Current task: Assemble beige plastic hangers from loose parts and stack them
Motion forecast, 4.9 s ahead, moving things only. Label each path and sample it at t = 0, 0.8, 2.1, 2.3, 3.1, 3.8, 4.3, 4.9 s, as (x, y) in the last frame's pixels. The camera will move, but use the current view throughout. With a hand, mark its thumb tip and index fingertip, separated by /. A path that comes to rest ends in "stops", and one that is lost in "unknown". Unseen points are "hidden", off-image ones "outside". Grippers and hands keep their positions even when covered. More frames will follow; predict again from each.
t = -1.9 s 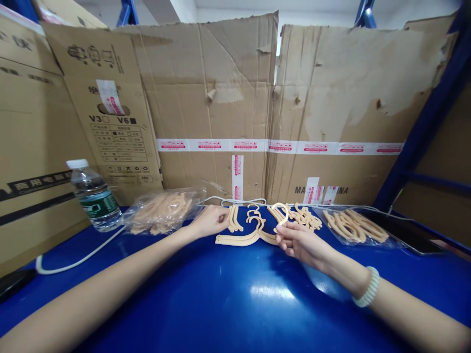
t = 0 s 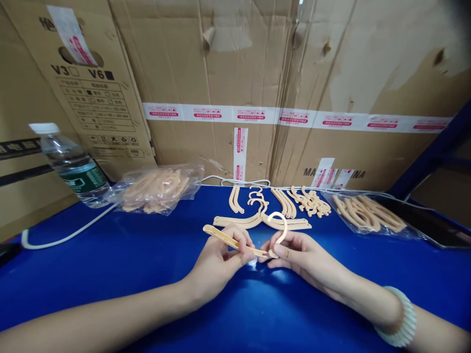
beige plastic hanger hook: (283, 222) (278, 228) (279, 230) (276, 229) (266, 223) stops
beige curved hanger arm: (234, 242) (235, 251) (235, 237) (238, 234) (233, 232) stops
beige curved hanger arm: (282, 201) (282, 201) (282, 201) (282, 201) (280, 198) (277, 206) (267, 209) (284, 227)
left hand: (255, 253)/(242, 257) (260, 263)/(243, 268) (256, 251)/(243, 236) (262, 258)/(250, 238) (259, 251)/(244, 237) (259, 248)/(242, 236) (258, 249)/(243, 235) (257, 248)/(241, 228)
right hand: (272, 248)/(268, 250) (265, 259)/(271, 258) (262, 255)/(267, 257) (260, 260)/(263, 260) (282, 211)/(277, 215) (295, 209)/(293, 208) (288, 222)/(289, 210) (267, 252)/(267, 241)

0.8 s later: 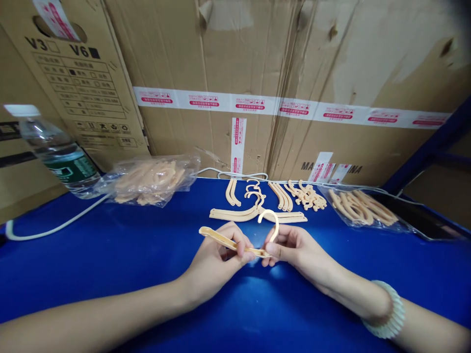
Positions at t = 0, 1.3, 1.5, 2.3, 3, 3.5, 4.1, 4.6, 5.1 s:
beige plastic hanger hook: (275, 220) (278, 222) (275, 222) (266, 215) (264, 214) (265, 214) (263, 216) (245, 221) (252, 228)
beige curved hanger arm: (231, 243) (230, 230) (233, 226) (228, 224) (225, 222) (226, 221) (226, 223) (229, 225) (231, 228)
beige curved hanger arm: (279, 195) (279, 195) (279, 195) (277, 192) (274, 199) (264, 201) (281, 220) (281, 224) (277, 227)
left hand: (256, 255)/(239, 259) (252, 243)/(239, 229) (258, 250)/(246, 230) (255, 243)/(241, 230) (255, 240)/(239, 228) (254, 241)/(239, 227) (253, 240)/(237, 221) (256, 249)/(242, 225) (254, 255)/(243, 235)
right hand: (261, 251)/(267, 250) (258, 247)/(263, 249) (256, 252)/(259, 252) (278, 204)/(274, 208) (292, 202)/(290, 201) (285, 215)/(286, 203) (263, 244)/(263, 233) (261, 250)/(264, 238) (256, 260)/(259, 248)

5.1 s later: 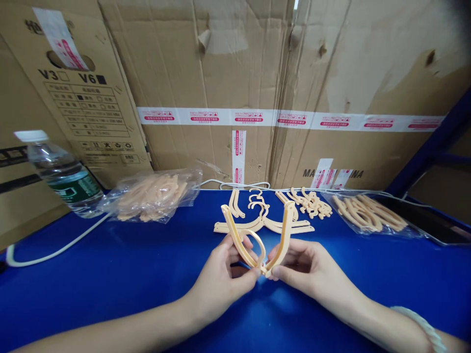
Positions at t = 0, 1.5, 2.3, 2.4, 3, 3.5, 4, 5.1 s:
beige plastic hanger hook: (259, 242) (263, 209) stops
left hand: (263, 272)/(251, 251) (238, 251)/(249, 247) (239, 250)/(247, 232) (238, 248)/(246, 232) (231, 240)/(244, 231) (233, 236)/(242, 232) (232, 236)/(242, 233) (209, 215)/(218, 218)
right hand: (267, 279)/(268, 264) (301, 240)/(301, 239) (296, 238)/(291, 228) (295, 238)/(291, 229) (297, 236)/(293, 227) (300, 237)/(293, 226) (303, 237)/(294, 224) (316, 211)/(311, 214)

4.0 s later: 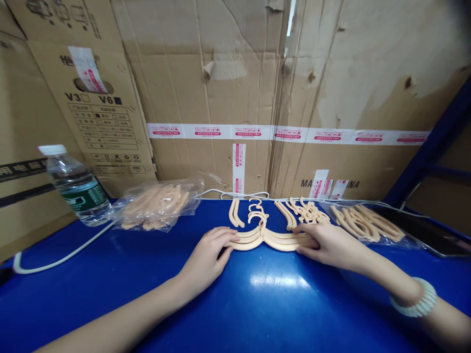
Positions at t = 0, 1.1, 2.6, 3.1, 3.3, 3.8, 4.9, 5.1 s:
beige plastic hanger hook: (255, 201) (255, 201) (255, 201) (255, 201) (255, 201) (255, 201) (256, 194) (264, 196)
left hand: (232, 245)/(242, 242) (210, 223)/(218, 226) (206, 231)/(208, 239) (206, 231)/(208, 238) (210, 228)/(215, 232) (214, 226)/(218, 234) (239, 221)/(239, 216) (239, 218)/(240, 212)
right hand: (302, 247)/(293, 233) (312, 221)/(308, 224) (318, 220)/(305, 221) (317, 220)/(305, 222) (314, 216)/(305, 218) (312, 215)/(299, 218) (260, 195)/(260, 195) (274, 188)/(272, 192)

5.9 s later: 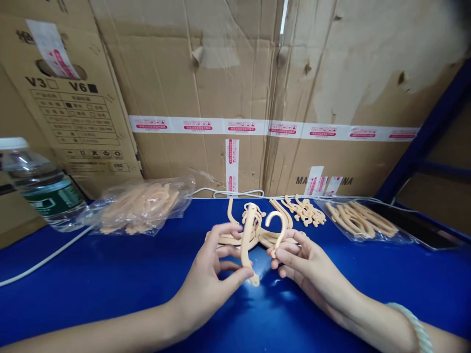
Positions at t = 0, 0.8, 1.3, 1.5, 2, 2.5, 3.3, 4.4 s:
beige plastic hanger hook: (282, 221) (275, 234) (274, 237) (276, 239) (276, 240) (277, 243) (270, 244) (266, 242)
beige curved hanger arm: (246, 245) (230, 267) (231, 269) (231, 272) (232, 271) (231, 267) (233, 252) (231, 250)
left hand: (252, 269)/(243, 235) (250, 273)/(239, 281) (251, 273)/(242, 284) (252, 276)/(243, 287) (253, 279)/(241, 286) (256, 280)/(244, 280) (259, 280)/(247, 256) (259, 274)/(246, 258)
right hand: (275, 251)/(275, 239) (267, 265)/(264, 268) (266, 269)/(265, 271) (264, 270)/(266, 273) (261, 278)/(268, 276) (260, 277)/(268, 276) (263, 257)/(259, 265) (300, 205)/(294, 206)

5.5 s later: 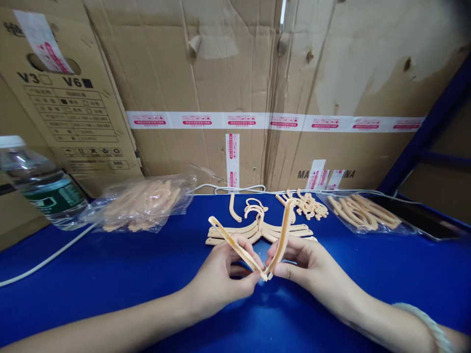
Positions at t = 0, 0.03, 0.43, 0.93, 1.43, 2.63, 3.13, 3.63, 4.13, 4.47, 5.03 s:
beige plastic hanger hook: (252, 254) (252, 254) (260, 245) (251, 204) (261, 214) stops
beige curved hanger arm: (235, 247) (236, 246) (237, 249) (218, 229) (234, 247) (248, 245) (247, 246) (235, 247) stops
beige curved hanger arm: (283, 240) (283, 240) (289, 249) (287, 238) (286, 249) (287, 247) (287, 248) (292, 249) stops
left hand: (264, 279)/(253, 262) (264, 279)/(254, 262) (262, 275)/(249, 259) (244, 238)/(232, 235) (217, 221)/(211, 223) (250, 278)/(258, 272) (252, 277)/(258, 273) (250, 282)/(263, 288) (256, 290)/(263, 297) (251, 291)/(258, 302) (251, 289)/(255, 300)
right hand: (269, 271)/(270, 259) (269, 272)/(270, 261) (266, 278)/(270, 268) (288, 243)/(292, 238) (304, 245)/(306, 245) (308, 244)/(306, 239) (306, 246)/(309, 253) (286, 278)/(285, 287) (280, 289)/(291, 304) stops

